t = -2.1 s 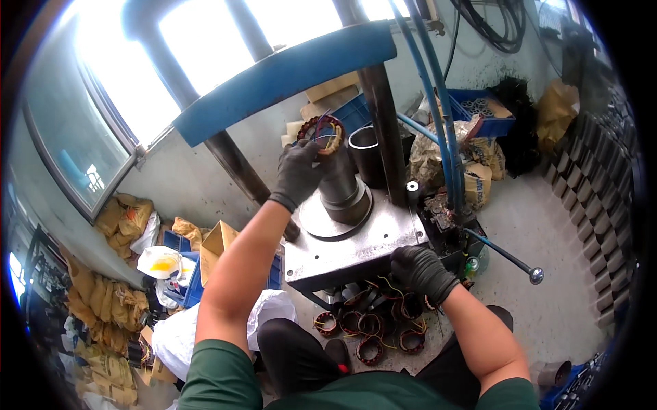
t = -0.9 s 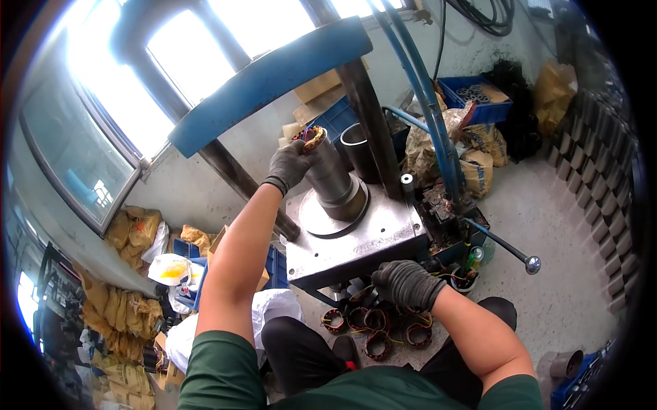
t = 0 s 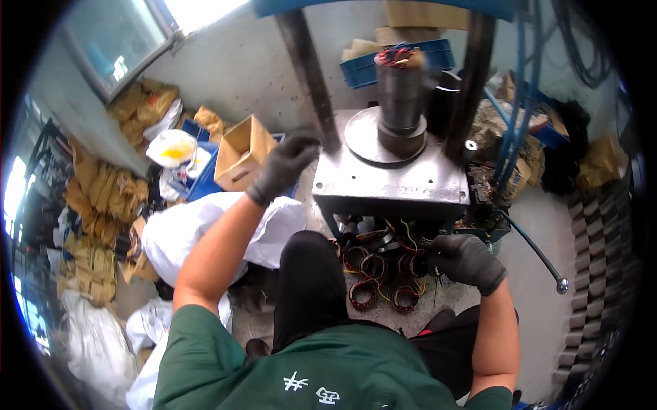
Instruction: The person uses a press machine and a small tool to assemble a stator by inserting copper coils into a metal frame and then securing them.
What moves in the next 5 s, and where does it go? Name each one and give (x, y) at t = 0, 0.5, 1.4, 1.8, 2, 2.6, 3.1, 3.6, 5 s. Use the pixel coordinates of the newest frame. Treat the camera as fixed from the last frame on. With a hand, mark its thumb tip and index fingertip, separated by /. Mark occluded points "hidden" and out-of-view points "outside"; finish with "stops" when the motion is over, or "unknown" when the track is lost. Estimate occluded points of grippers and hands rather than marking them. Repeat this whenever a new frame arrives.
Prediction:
shiny steel tube housing: hidden (293, 282) (263, 302) (244, 180) (312, 92) (356, 26) (380, 29) (380, 34) (389, 33)
press lever with ball knob: (536, 251) (536, 251) (539, 232) (533, 201) (536, 206) (575, 211) (576, 216) (577, 219) (545, 214)
left hand: (316, 153)/(318, 143) (293, 317)/(287, 313) (247, 299)/(241, 297) (214, 200)/(213, 207) (274, 112)/(265, 113) outside/(336, 10) outside (378, 3)/(369, 10) (392, 8)/(373, 14)
right hand: (435, 262)/(433, 251) (472, 275)/(468, 270) (572, 250)/(584, 239) (576, 177)/(591, 171) (579, 188)/(593, 183) (576, 192)/(586, 190) (578, 198)/(587, 198) (578, 201)/(588, 200) (582, 208)/(591, 207)

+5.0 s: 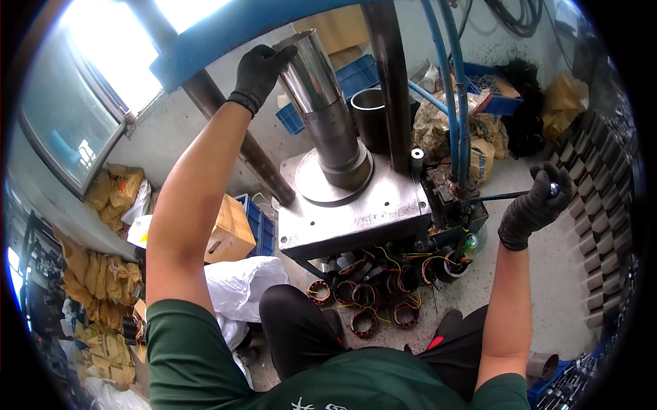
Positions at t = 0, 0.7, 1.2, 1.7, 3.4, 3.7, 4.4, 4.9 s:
shiny steel tube housing: (306, 72) (310, 73) (312, 75) (306, 65) (315, 75) (310, 82) (320, 86) (323, 87)
press lever with ball knob: (505, 196) (505, 198) (514, 216) (508, 225) stops
left hand: (294, 51)/(280, 63) (301, 52)/(283, 54) (307, 48)/(289, 54) (293, 42)/(280, 57) (307, 47)/(290, 49) (298, 51)/(281, 49) (340, 117)/(294, 83) (343, 115)/(307, 91)
right hand: (545, 173)/(555, 166) (543, 176)/(548, 169) (549, 217)/(552, 197) (535, 244)/(527, 228) (506, 239)/(497, 214) (293, 52)/(286, 35) (306, 42)/(302, 45) (318, 35)/(325, 34)

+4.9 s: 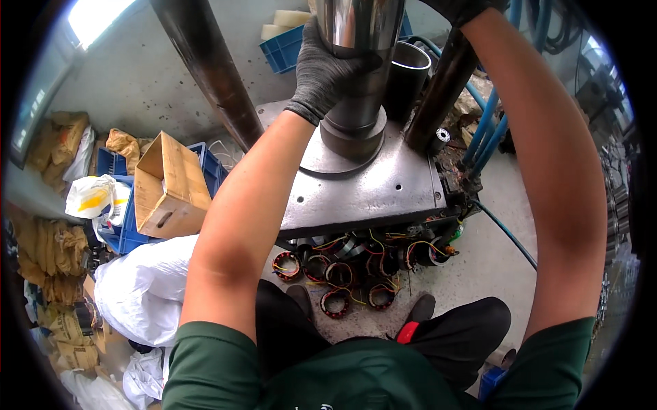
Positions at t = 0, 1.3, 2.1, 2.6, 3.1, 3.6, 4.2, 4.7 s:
shiny steel tube housing: (359, 20) outside (323, 8) stops
press lever with ball knob: (509, 234) (509, 234) (503, 251) (501, 252) (506, 247) (506, 243) (504, 239) (533, 211)
dark steel cylindrical mandrel: (354, 113) (350, 113) (359, 94) stops
left hand: (379, 65)/(327, 20) (377, 67)/(330, 39) (365, 149)/(335, 112) (362, 154)/(335, 116) stops
right hand: outside (476, 66)/(468, 21) (507, 317)/(504, 312) (502, 318)/(507, 314) (516, 309)/(513, 302) (520, 309)/(515, 299) (525, 300)/(519, 290) (590, 187)/(586, 176)

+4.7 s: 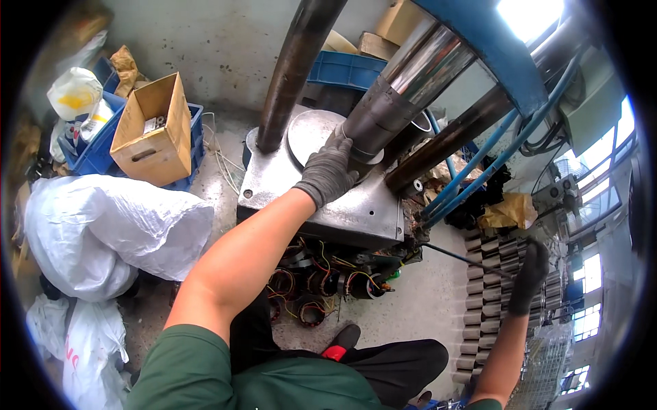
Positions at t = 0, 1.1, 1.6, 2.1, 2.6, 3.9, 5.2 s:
press lever with ball knob: (474, 263) (442, 292) (474, 256) (439, 290) (443, 288) (440, 289) (442, 279)
dark steel cylindrical mandrel: (371, 125) (370, 128) (370, 127) (370, 127) (370, 127) (367, 131) (363, 136)
right hand: (529, 249)/(527, 241) (447, 344)/(442, 338) (535, 235)/(547, 221) (442, 343)/(437, 338) (452, 338)/(445, 329) (444, 339)/(443, 338) (458, 327)/(455, 317)

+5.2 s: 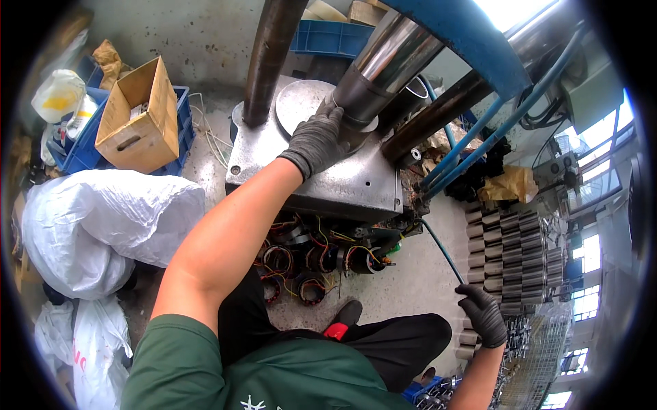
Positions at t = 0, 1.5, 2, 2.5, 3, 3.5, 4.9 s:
press lever with ball knob: (445, 254) (445, 255) (445, 258) (444, 257) (445, 257) (449, 254) (487, 220)
dark steel cylindrical mandrel: (356, 105) (356, 106) (356, 108) (355, 108) (355, 108) (354, 107) (344, 115)
left hand: (345, 144)/(338, 107) (346, 145)/(338, 108) (347, 144)/(339, 106) (346, 144)/(338, 107) (346, 144)/(338, 107) (343, 142)/(337, 106) (327, 202)/(324, 164)
right hand: (461, 305)/(458, 294) (466, 304)/(459, 297) (464, 306)/(456, 300) (463, 307)/(456, 299) (462, 310)/(454, 301) (482, 286)/(479, 277) (533, 181)/(536, 177)

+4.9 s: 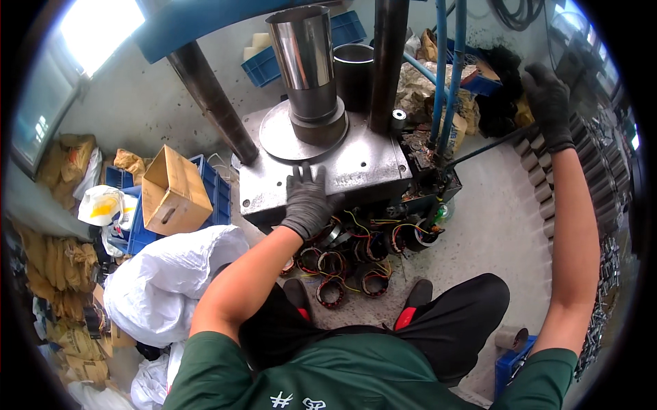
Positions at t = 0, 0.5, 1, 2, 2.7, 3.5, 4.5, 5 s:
shiny steel tube housing: (303, 49) (303, 49) (303, 49) (303, 49) (303, 49) (334, 65) (368, 189) (378, 207)
press lever with ball knob: (495, 143) (490, 143) (492, 144) (494, 162) (484, 197) stops
left hand: (339, 197)/(321, 166) (358, 201)/(353, 166) (376, 180)/(369, 146) (268, 185)/(259, 180) (330, 175)/(318, 168) (324, 137)/(327, 136) (355, 122)/(343, 121) (371, 123)/(357, 122)
right hand: (525, 72)/(527, 66) (521, 71)/(524, 66) (521, 73)/(523, 70) (541, 124)/(541, 120) (344, 60)/(340, 40) (331, 108)/(336, 101) (399, 194)/(381, 194) (413, 215)/(400, 214)

